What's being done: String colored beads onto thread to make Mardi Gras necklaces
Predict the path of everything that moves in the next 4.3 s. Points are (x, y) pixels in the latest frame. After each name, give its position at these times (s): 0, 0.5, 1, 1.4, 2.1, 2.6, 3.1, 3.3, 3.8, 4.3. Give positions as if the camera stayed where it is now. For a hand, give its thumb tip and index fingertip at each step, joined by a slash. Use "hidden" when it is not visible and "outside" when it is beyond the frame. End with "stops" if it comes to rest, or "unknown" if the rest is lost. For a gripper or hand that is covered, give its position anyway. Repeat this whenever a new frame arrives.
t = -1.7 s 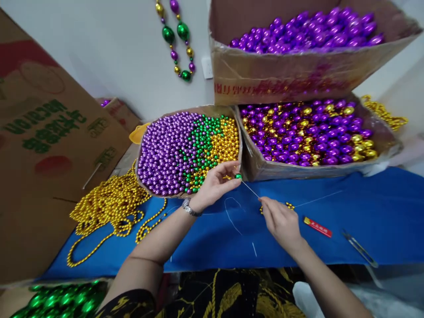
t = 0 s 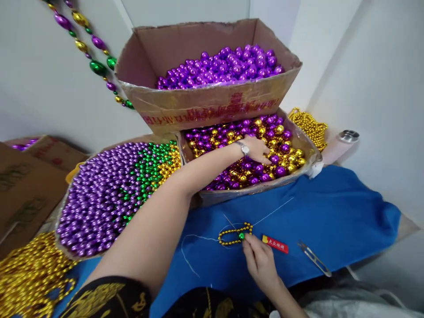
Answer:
long beading needle with thread: (231, 223) (232, 226) (233, 227) (225, 232) (229, 218) (196, 234) (187, 238) (182, 234) (163, 247) (167, 235)
small green bead: (241, 236) (242, 238) (243, 240) (234, 245) (239, 236) (213, 247) (195, 246) (188, 239) (166, 249) (177, 250)
large gold bead: hidden hidden hidden hidden (200, 184) (155, 235) (149, 243) (142, 236) (134, 249) (172, 242)
left hand: (269, 165)/(265, 156) (272, 153)/(266, 147) (263, 170)/(267, 168) (223, 160)/(224, 158) (199, 191)/(206, 176) (151, 239)/(160, 221) (150, 255)/(155, 229) (143, 249)/(147, 224) (133, 267)/(141, 240) (147, 205)/(155, 202)
right hand: (245, 244)/(238, 240) (247, 245)/(240, 243) (247, 246)/(240, 245) (239, 252)/(231, 250) (242, 250)/(237, 239) (220, 257)/(216, 250) (201, 254)/(196, 247) (192, 248)/(189, 241) (169, 255)/(164, 249) (180, 256)/(178, 253)

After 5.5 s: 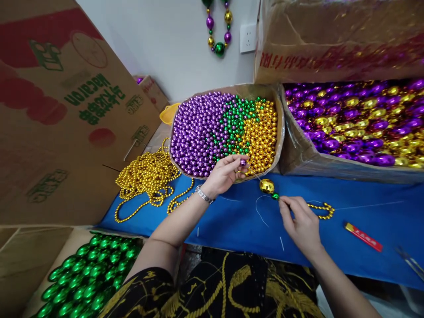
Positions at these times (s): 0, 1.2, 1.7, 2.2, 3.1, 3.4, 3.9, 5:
long beading needle with thread: (259, 178) hidden hidden (242, 202) (238, 207) (247, 210) (249, 210) (258, 193)
small green bead: (275, 196) hidden hidden hidden (289, 218) stops
large gold bead: (266, 186) (257, 213) hidden hidden hidden hidden hidden (278, 222)
small purple bead: (243, 163) (252, 207) hidden hidden hidden hidden hidden (273, 226)
large green bead: hidden hidden hidden hidden (210, 193) (227, 204) (230, 203) (270, 206)
left hand: (242, 160)/(247, 159) (249, 203)/(248, 203) (134, 226)/(134, 224) (142, 245)/(133, 249) (207, 195)/(211, 181) (232, 217)/(227, 190) (235, 215)/(231, 191) (250, 172)/(253, 170)
right hand: (282, 204)/(277, 200) (268, 216)/(265, 205) (260, 217)/(254, 213) (260, 220)/(254, 215) (259, 225)/(252, 218) (258, 221)/(252, 217) (261, 223)/(256, 219) (282, 222)/(277, 219)

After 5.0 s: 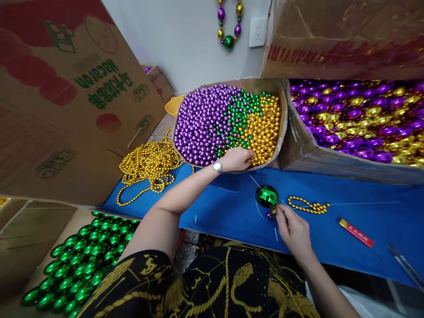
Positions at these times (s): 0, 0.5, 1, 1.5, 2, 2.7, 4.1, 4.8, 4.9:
long beading needle with thread: (256, 183) (258, 180) (275, 181) (293, 181) (287, 179) (267, 178) (262, 191) (263, 173) (260, 174)
large green bead: (267, 196) (267, 192) (259, 202) (272, 204) (282, 204) (271, 206) (262, 206) (267, 206) (266, 206)
small gold bead: hidden (247, 167) (253, 194) (275, 204) (281, 202) hidden hidden hidden hidden
large purple bead: hidden hidden hidden hidden (322, 129) (251, 153) (252, 181) (269, 184) (267, 184)
left hand: (249, 163)/(253, 162) (247, 165)/(252, 165) (254, 189)/(252, 189) (335, 159)/(338, 162) (325, 133)/(333, 126) (250, 149)/(255, 145) (249, 183)/(250, 168) (247, 150)/(251, 150) (245, 154)/(249, 153)
right hand: (278, 211)/(274, 208) (278, 210)/(274, 206) (270, 211)/(266, 205) (285, 196)/(278, 195) (295, 199)/(286, 196) (279, 199)/(274, 191) (268, 199)/(264, 195) (275, 197)/(271, 192) (274, 197)/(270, 192)

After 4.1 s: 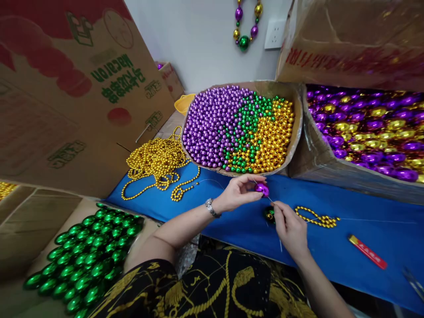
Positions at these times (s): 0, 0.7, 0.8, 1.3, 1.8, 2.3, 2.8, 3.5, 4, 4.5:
long beading needle with thread: (270, 199) (272, 181) (269, 181) (266, 183) (290, 178) (294, 187) (294, 187) (277, 185) stops
large green bead: (270, 215) (274, 215) (274, 215) (274, 215) (281, 219) (291, 227) (287, 224) (284, 222) (280, 223) (280, 223)
large purple bead: (262, 189) (278, 192) (276, 192) (273, 195) (294, 191) (299, 202) (299, 201) (286, 199) hidden hidden
small green bead: hidden (260, 159) (257, 163) (255, 168) hidden hidden hidden hidden hidden hidden
small green bead: hidden hidden hidden hidden hidden hidden hidden (271, 170) (309, 208) hidden
left hand: (259, 191)/(261, 175) (258, 156)/(262, 156) (256, 160)/(260, 159) (254, 167)/(257, 162) (291, 226)/(300, 225) outside (253, 155)/(257, 154) (270, 171)/(274, 166) (311, 212)/(323, 207) (336, 226)/(352, 226)
right hand: (276, 209)/(272, 204) (284, 207)/(280, 201) (283, 207)/(279, 201) (280, 208)/(277, 202) (296, 206)/(288, 203) (304, 214)/(292, 210) (303, 216)/(297, 212) (294, 215)/(289, 208) (293, 212)/(284, 210) (291, 218)/(282, 212)

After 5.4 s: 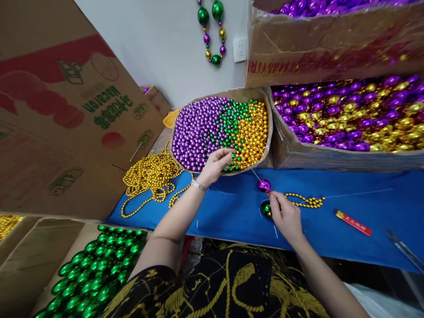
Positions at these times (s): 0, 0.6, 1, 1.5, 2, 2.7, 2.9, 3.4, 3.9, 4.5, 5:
long beading needle with thread: (256, 176) (251, 179) (257, 181) (281, 174) (292, 165) (261, 170) (262, 175) (259, 180) (259, 182) (261, 178) (253, 178)
large green bead: (266, 209) (265, 209) (266, 209) (273, 205) (289, 212) (278, 215) (274, 214) (268, 202) (268, 206) stops
large purple bead: (264, 185) (260, 188) (263, 186) (295, 187) (302, 182) (274, 183) (271, 184) (268, 189) (265, 191) (268, 188) (262, 189)
small green bead: (233, 155) (239, 165) (254, 174) (286, 182) (295, 176) (267, 177) (265, 178) (263, 184) (261, 185) (264, 182) (257, 182)
large gold bead: hidden hidden hidden hidden (306, 122) (252, 155) (256, 165) (249, 170) (250, 174) (257, 172) (249, 173)
left hand: (233, 155)/(236, 153) (239, 163)/(242, 163) (254, 174)/(254, 169) (312, 118)/(311, 118) (301, 126)/(305, 116) (255, 165)/(254, 149) (258, 173)/(261, 160) (254, 177)/(249, 158) (253, 180)/(252, 164) (225, 147)/(228, 148) (234, 162)/(237, 158)
right hand: (271, 198)/(267, 194) (270, 200)/(265, 195) (273, 199)/(267, 192) (297, 198)/(290, 195) (301, 197)/(297, 192) (281, 197)/(278, 190) (279, 196)/(276, 191) (276, 198)/(275, 189) (272, 199)/(275, 188) (274, 198)/(276, 188) (271, 199)/(272, 189)

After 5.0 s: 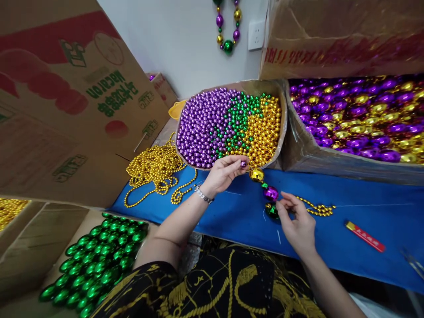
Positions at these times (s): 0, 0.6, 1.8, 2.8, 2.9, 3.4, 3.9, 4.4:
long beading needle with thread: (261, 181) (257, 184) hidden outside outside (342, 178) (277, 190) (237, 203)
short gold bead strand: (317, 208) (317, 208) hidden (285, 201) stops
large green bead: (272, 210) (271, 209) (223, 199) stops
large purple bead: (271, 194) (267, 195) (258, 202) (247, 215) (240, 207) (239, 201) stops
small green bead: (264, 185) (261, 187) hidden (246, 199) stops
large gold bead: (257, 175) (252, 177) (261, 193) (254, 201) stops
small purple bead: (243, 163) (241, 167) hidden (264, 206) stops
large green bead: hidden hidden hidden hidden hidden hidden (141, 239) (212, 185)
left hand: (243, 163)/(246, 159) (240, 165)/(242, 162) (227, 161)/(231, 153) (251, 226)/(246, 211) (244, 217)/(241, 201) unknown
right hand: (279, 205)/(281, 194) (276, 205)/(277, 195) (257, 185)/(251, 186) outside (422, 217)/(419, 207) (329, 209)/(327, 204) (286, 220)/(278, 213) (256, 226)/(248, 220)

